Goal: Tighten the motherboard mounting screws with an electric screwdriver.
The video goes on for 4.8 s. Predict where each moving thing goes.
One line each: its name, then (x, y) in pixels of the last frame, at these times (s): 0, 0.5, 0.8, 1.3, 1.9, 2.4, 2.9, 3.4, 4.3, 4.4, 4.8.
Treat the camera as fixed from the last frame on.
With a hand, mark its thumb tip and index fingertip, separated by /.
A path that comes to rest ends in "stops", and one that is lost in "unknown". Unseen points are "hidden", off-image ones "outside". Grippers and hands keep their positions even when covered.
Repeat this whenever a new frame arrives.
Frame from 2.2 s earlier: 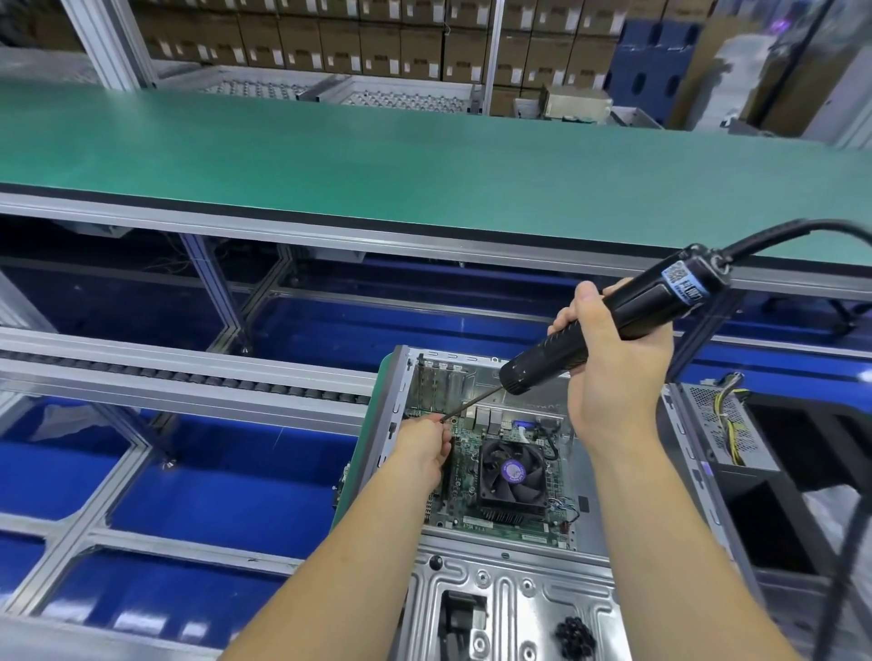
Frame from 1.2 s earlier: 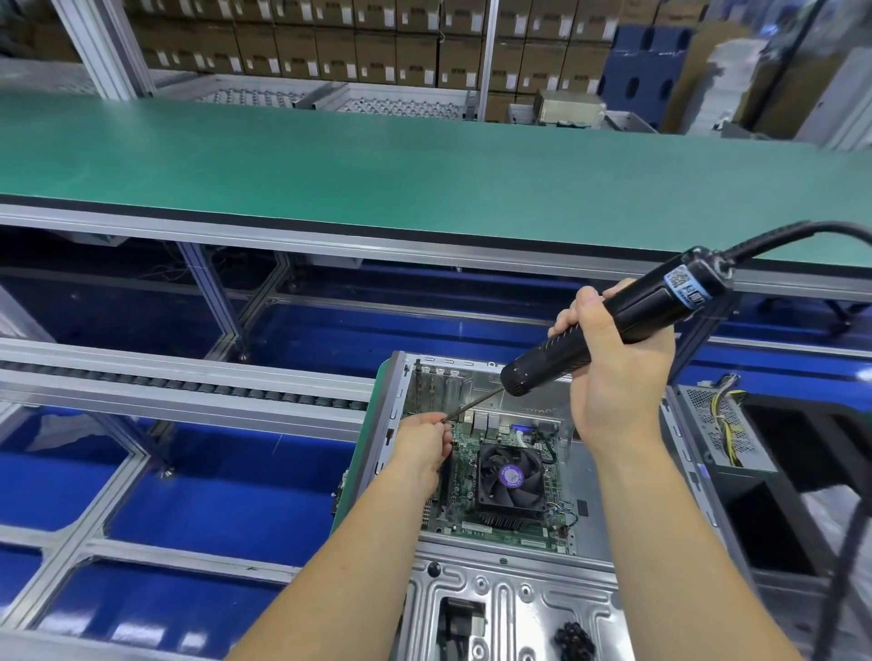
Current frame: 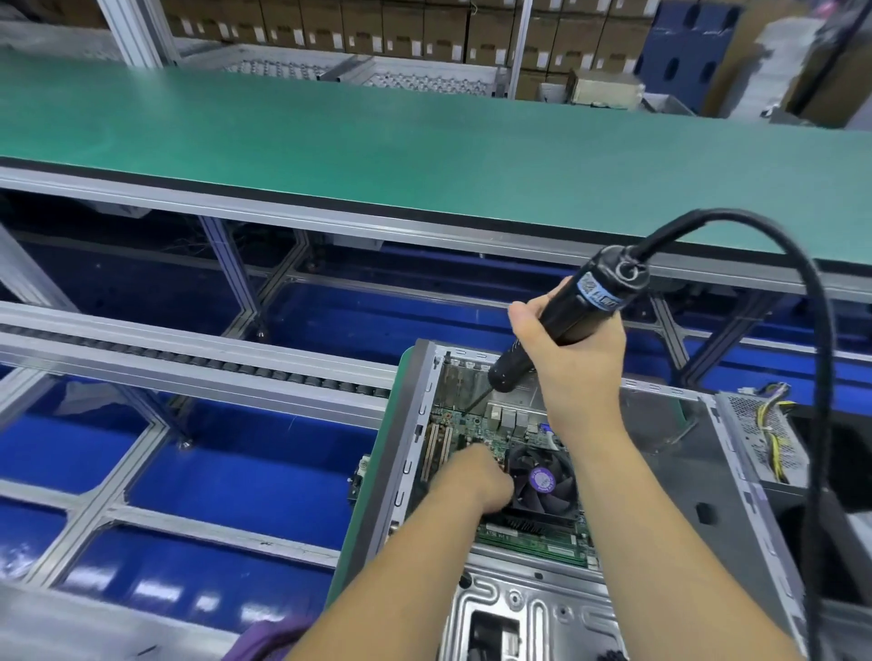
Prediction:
black electric screwdriver: (565, 319) (508, 316) (505, 319) (500, 319) (494, 317) (495, 317) (482, 323) (472, 308) (462, 312) (466, 314) (643, 314)
black power cord: (822, 313) (739, 312) (730, 311) (718, 315) (707, 312) (701, 315) (688, 318) (660, 309) (648, 314) (656, 314) outside
left hand: (495, 478)/(487, 484) (492, 482)/(489, 483) (493, 481)/(491, 485) (494, 481)/(493, 486) (497, 480)/(495, 487) (496, 481)/(495, 489) (498, 483)/(494, 491) (499, 481)/(498, 491) (513, 482)/(507, 484) (509, 480)/(504, 484) (529, 431)/(527, 449)
right hand: (516, 310)/(532, 316) (477, 313)/(497, 321) (475, 316)/(497, 321) (473, 319)/(494, 321) (466, 314)/(486, 319) (466, 312)/(484, 320) (450, 324)/(471, 334) (439, 315)/(458, 330) (428, 318)/(452, 335) (427, 319)/(457, 332) (591, 265)/(619, 275)

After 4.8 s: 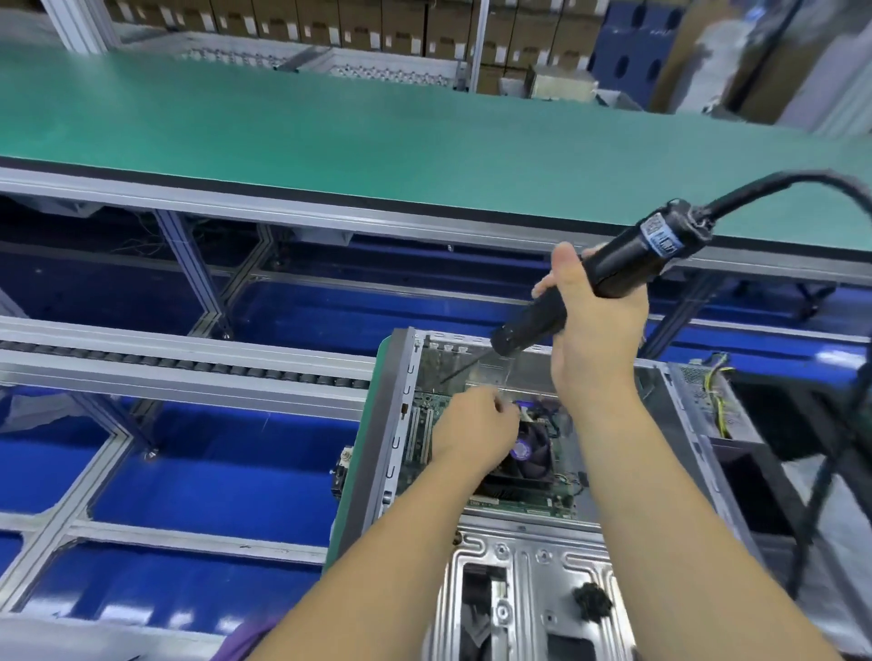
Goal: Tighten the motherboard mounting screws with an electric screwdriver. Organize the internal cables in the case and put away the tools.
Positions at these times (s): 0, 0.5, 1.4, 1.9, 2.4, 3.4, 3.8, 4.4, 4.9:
black electric screwdriver: (599, 277) outside outside outside outside outside hidden hidden hidden
open metal computer case: (545, 511) (545, 511) (545, 511) (545, 511) (545, 511) (545, 511) (540, 514) (495, 525) (497, 539)
black power cord: (852, 409) outside outside outside outside outside hidden hidden hidden
left hand: (505, 405)/(504, 421) (783, 351)/(784, 370) outside/(866, 642) outside outside outside (467, 441)/(415, 398) (450, 395)/(422, 356) (481, 455)/(422, 412)
right hand: (555, 244)/(579, 253) outside/(836, 409) outside outside outside outside (580, 381)/(586, 349) (666, 414)/(666, 422) (628, 418)/(651, 451)

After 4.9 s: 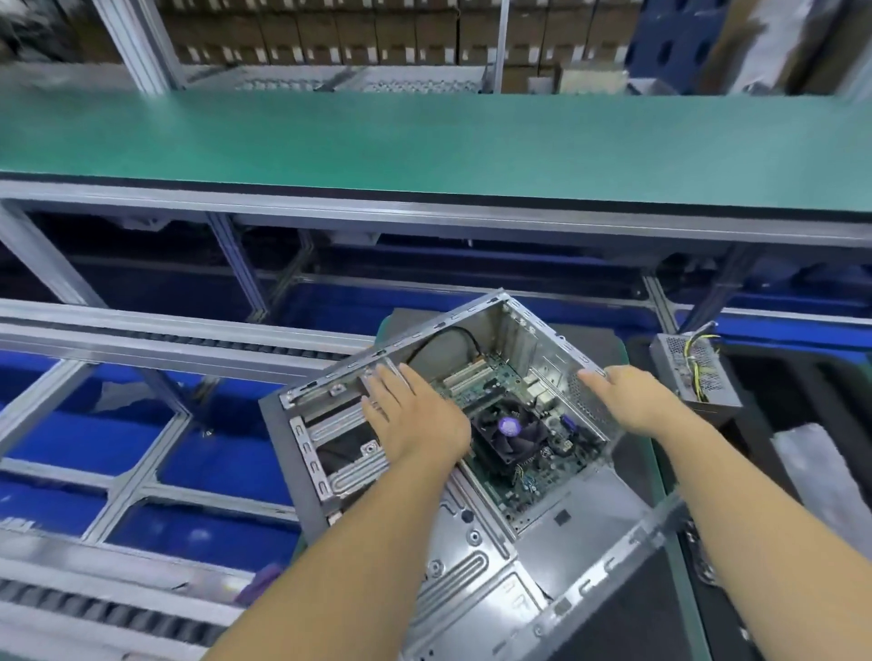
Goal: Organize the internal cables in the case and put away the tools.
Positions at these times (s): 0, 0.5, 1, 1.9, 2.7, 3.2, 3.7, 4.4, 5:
open metal computer case: (470, 484) (463, 469) (457, 461) (493, 449) (503, 444) (499, 437) (505, 432) (400, 498) (400, 498)
clump of black screws: (507, 503) (507, 503) (507, 503) (507, 503) (507, 503) (496, 401) (486, 313) (182, 642) outside
left hand: (441, 399)/(392, 363) (449, 378)/(474, 321) (443, 396)/(459, 339) (511, 391)/(562, 358) (372, 387)/(363, 335) (370, 378)/(365, 328) (373, 374)/(370, 332) (164, 567)/(182, 560) outside
right hand: (583, 372)/(605, 403) (622, 457)/(644, 499) (554, 329)/(571, 337) (620, 409)/(643, 422) (626, 387)/(648, 408) (460, 337)/(476, 321) (477, 311)/(472, 312) (179, 634)/(184, 615) outside

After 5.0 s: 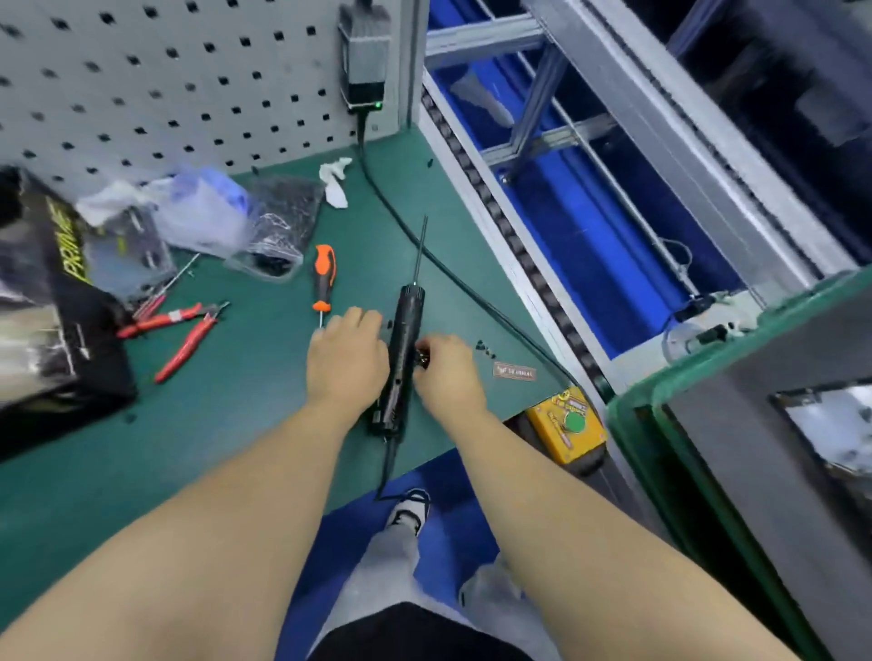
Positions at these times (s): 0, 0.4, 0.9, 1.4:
black power cord: (450, 273) (467, 258) (518, 292) (465, 299)
left hand: (368, 344)/(370, 333) (508, 342)/(517, 321) (576, 389)/(581, 394) (487, 418)/(483, 418)
right hand: (428, 370)/(419, 359) (533, 370)/(537, 365) (597, 418)/(594, 436) (573, 426)/(584, 469)

